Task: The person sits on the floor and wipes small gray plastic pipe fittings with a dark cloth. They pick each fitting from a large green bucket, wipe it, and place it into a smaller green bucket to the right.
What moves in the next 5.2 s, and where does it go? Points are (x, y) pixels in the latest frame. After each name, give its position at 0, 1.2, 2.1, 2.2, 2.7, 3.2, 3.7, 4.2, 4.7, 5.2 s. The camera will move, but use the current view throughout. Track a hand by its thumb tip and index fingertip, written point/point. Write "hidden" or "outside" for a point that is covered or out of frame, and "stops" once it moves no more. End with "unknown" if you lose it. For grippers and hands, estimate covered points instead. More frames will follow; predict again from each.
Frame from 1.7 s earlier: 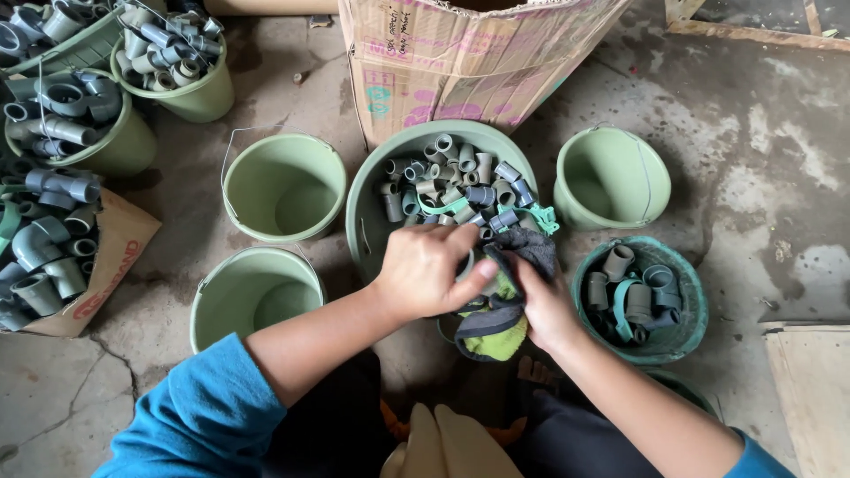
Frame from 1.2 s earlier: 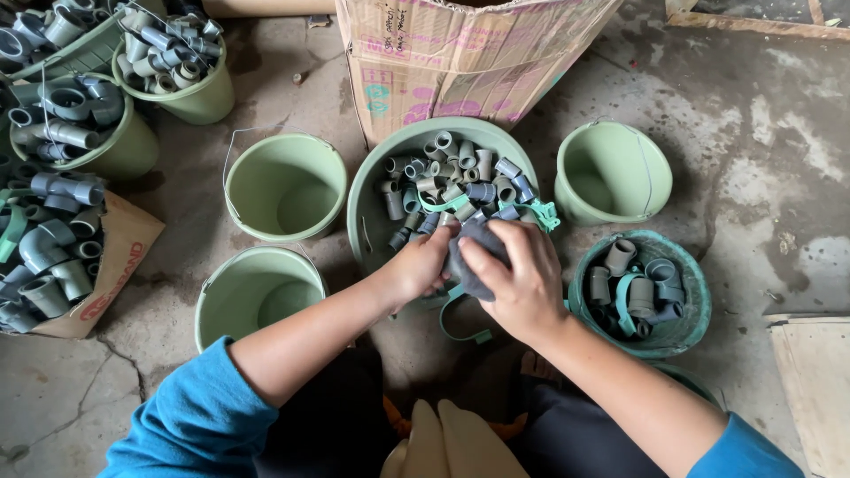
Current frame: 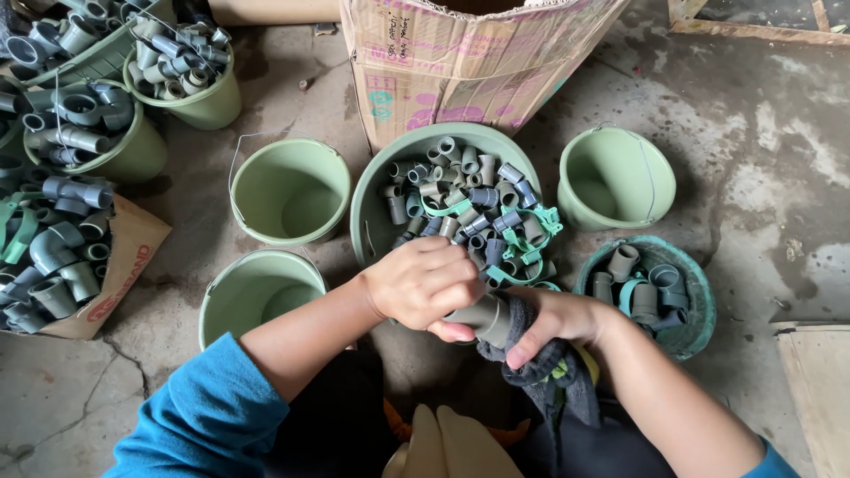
dark gray and lime cloth: (545, 365) (513, 297) (528, 285) (533, 279) (530, 291) (541, 268) (523, 288) (549, 283) (534, 265) (555, 327)
gray pipe coupling: (483, 316) (476, 244) (494, 251) (489, 255) (479, 259) (471, 282) (482, 257) (459, 246) (504, 275) (523, 255)
left hand: (466, 339)/(469, 298) (480, 271)/(465, 224) (483, 266)/(483, 228) (479, 255)/(475, 234) (490, 296)/(484, 222) (477, 249)/(466, 318) (484, 277)/(469, 242) (471, 264)/(469, 218) (497, 286)/(491, 235) (506, 275)/(509, 224)
right hand: (503, 366)/(483, 329) (481, 289)/(503, 249) (498, 276)/(523, 257) (497, 283)/(532, 261) (509, 269)/(520, 276) (518, 279)/(516, 275) (492, 285)/(515, 263) (529, 269)/(533, 251) (535, 243)/(525, 232) (528, 331)/(541, 239)

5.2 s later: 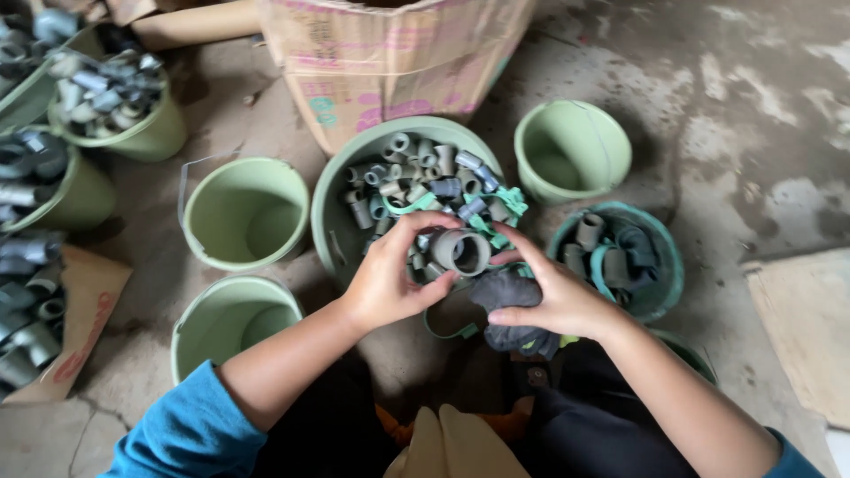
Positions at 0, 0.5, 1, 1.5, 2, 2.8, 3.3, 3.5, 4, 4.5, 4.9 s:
dark gray and lime cloth: (518, 313) (635, 351) (693, 352) (696, 344) (607, 310) (399, 267) (420, 264) (419, 266) (433, 251) (449, 257) (474, 266)
gray pipe coupling: (461, 252) (602, 296) (642, 299) (603, 301) stops
gray-green pipe adapter: hidden hidden hidden hidden hidden hidden hidden hidden (389, 155) (382, 180) (419, 273)
left hand: (456, 272)/(449, 221) (595, 314)/(598, 284) (620, 312)/(635, 290) (590, 312)/(593, 297) (531, 324)/(537, 303) (407, 281)/(370, 250) (388, 186)/(374, 166) (399, 170)/(388, 156) (399, 162)/(394, 163) (394, 186)/(390, 181) (402, 287)/(400, 274)
right hand: (492, 322)/(493, 227) (610, 319)/(605, 292) (681, 314)/(680, 309) (687, 306)/(676, 309) (599, 292)/(609, 270) (392, 256)/(402, 226) (419, 255)/(420, 235) (421, 253)/(416, 235) (436, 242)/(429, 227) (448, 251)/(449, 232) (487, 232)/(475, 233)

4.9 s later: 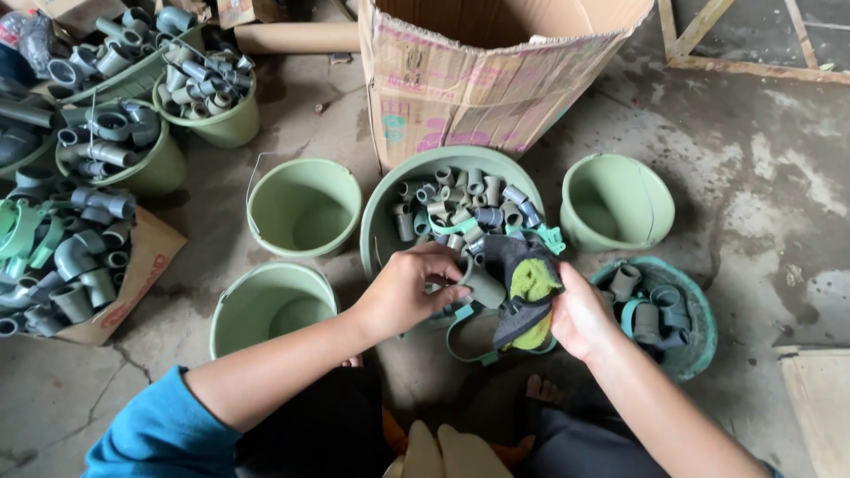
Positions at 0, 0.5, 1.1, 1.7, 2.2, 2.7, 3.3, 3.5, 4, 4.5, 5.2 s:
dark gray and lime cloth: (523, 289) (503, 350) (505, 393) (504, 291) (507, 366) (489, 277) (505, 285) (510, 281) (532, 281) (520, 304) (535, 293)
gray-green pipe adapter: (481, 283) (488, 308) (478, 360) (487, 287) (478, 287) (471, 286) (493, 250) (496, 255) (474, 265) (483, 275) (492, 271)
left hand: (464, 293)/(463, 280) (490, 327)/(497, 289) (483, 380)/(487, 345) (486, 284)/(475, 268) (491, 338)/(481, 321) (466, 262)/(477, 284) (477, 246)/(483, 251) (473, 253)/(487, 271) (463, 254)/(485, 277) (487, 293)/(466, 281) (489, 312)/(483, 239)
right hand: (543, 259)/(528, 260) (470, 376)/(476, 323) (479, 412)/(486, 375) (489, 315)/(502, 285) (481, 373)/(490, 345) (504, 277)/(493, 257) (468, 295)/(500, 232) (478, 289)/(511, 233) (521, 255)/(528, 244) (490, 307)/(501, 279) (506, 287)/(530, 281)

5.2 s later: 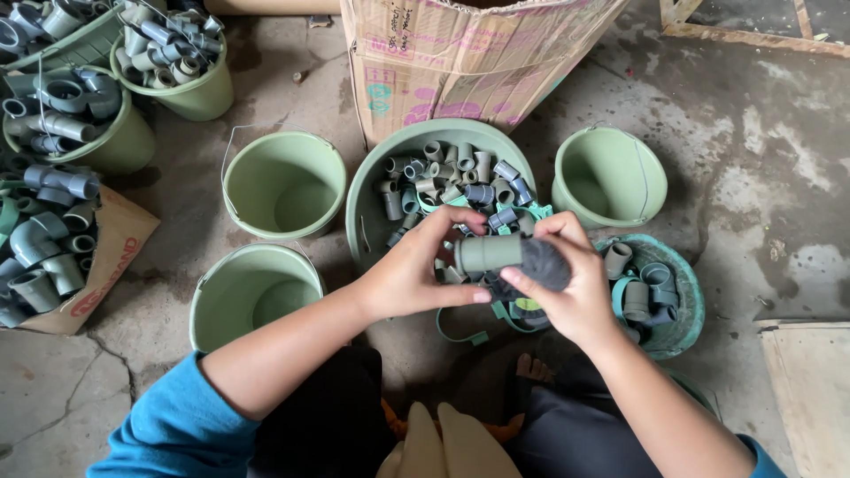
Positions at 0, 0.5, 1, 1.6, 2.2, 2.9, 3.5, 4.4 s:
dark gray and lime cloth: (534, 276) (536, 277) (525, 290) (526, 296) (514, 308) (522, 268) (514, 292) (513, 287)
gray-green pipe adapter: (489, 254) (488, 259) (468, 278) (488, 256) (470, 249) (454, 225) (489, 264) (467, 270)
left hand: (486, 297)/(480, 219) (470, 229)/(484, 262) (462, 250)/(467, 304) (479, 268)/(463, 235) (496, 272)/(501, 230) (465, 242)/(469, 199) (488, 272)/(477, 256) (464, 222)/(464, 278)
right hand: (504, 270)/(528, 264) (503, 275)/(526, 269) (500, 285)/(504, 279) (497, 273)/(517, 273) (495, 263)/(490, 261) (522, 255)/(532, 233) (483, 287)/(493, 261) (484, 291)/(501, 276)

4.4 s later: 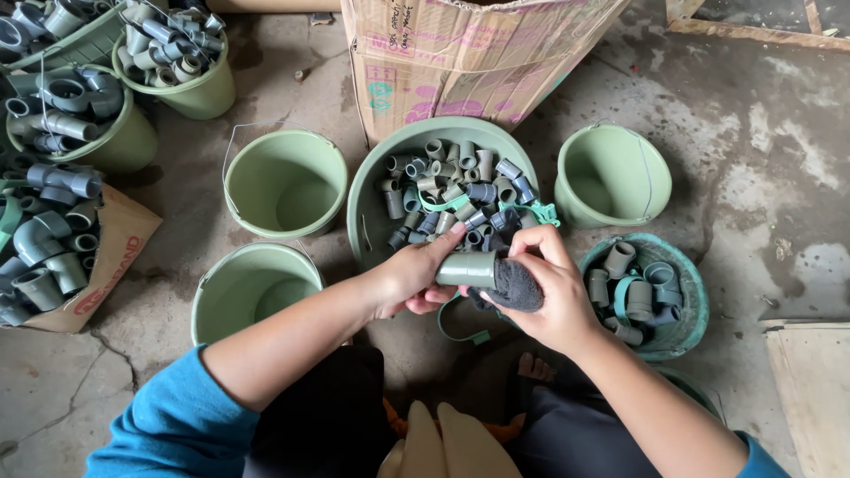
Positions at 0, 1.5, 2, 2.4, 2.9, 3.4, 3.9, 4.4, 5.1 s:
dark gray and lime cloth: (514, 287) (568, 261) (523, 293) (516, 266) (525, 284) (600, 322) (699, 339) (751, 328) (739, 335)
gray-green pipe adapter: (467, 270) (457, 266) (484, 270) (478, 254) (486, 262) (582, 305) (673, 335) (678, 314) hidden
left hand: (464, 221)/(464, 278) (455, 225)/(453, 283) (474, 246)/(476, 246) (491, 270)/(494, 225) (486, 286)/(491, 229) (559, 324)/(587, 284) (666, 358)/(674, 317) (667, 331)/(662, 306) (644, 340)/(659, 315)
right hand: (485, 291)/(502, 276) (556, 256)/(564, 231) (517, 249)/(513, 244) (496, 267)/(502, 218) (496, 283)/(512, 273) (567, 322)/(579, 282) (666, 338)/(691, 319) (734, 321)/(758, 322) (725, 321)/(743, 326)

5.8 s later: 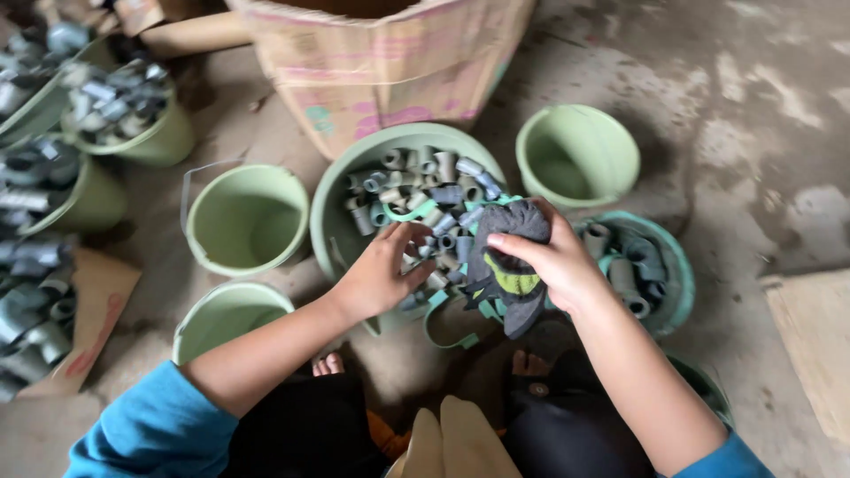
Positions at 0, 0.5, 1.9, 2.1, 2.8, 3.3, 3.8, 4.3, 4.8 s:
dark gray and lime cloth: (509, 263) (384, 306) (394, 281) (400, 286) (453, 308) (445, 352) (470, 284) (457, 385) (435, 292)
blue-gray pipe adapter: hidden hidden hidden hidden (369, 279) (414, 318) (390, 296) (405, 361) (419, 298)
left hand: (434, 266)/(430, 236) (378, 277)/(370, 256) (380, 193)/(379, 181) (374, 190)/(375, 185) (372, 292)/(373, 268) (417, 317)/(406, 287) (400, 326)/(378, 274) (393, 410)/(387, 349) (416, 274)/(413, 325)
right hand: (480, 247)/(501, 214) (364, 295)/(374, 272) (394, 255)/(383, 238) (401, 260)/(391, 241) (454, 269)/(451, 274) (446, 297)/(436, 293) (478, 272)/(489, 238) (427, 385)/(415, 343) (435, 290)/(428, 276)

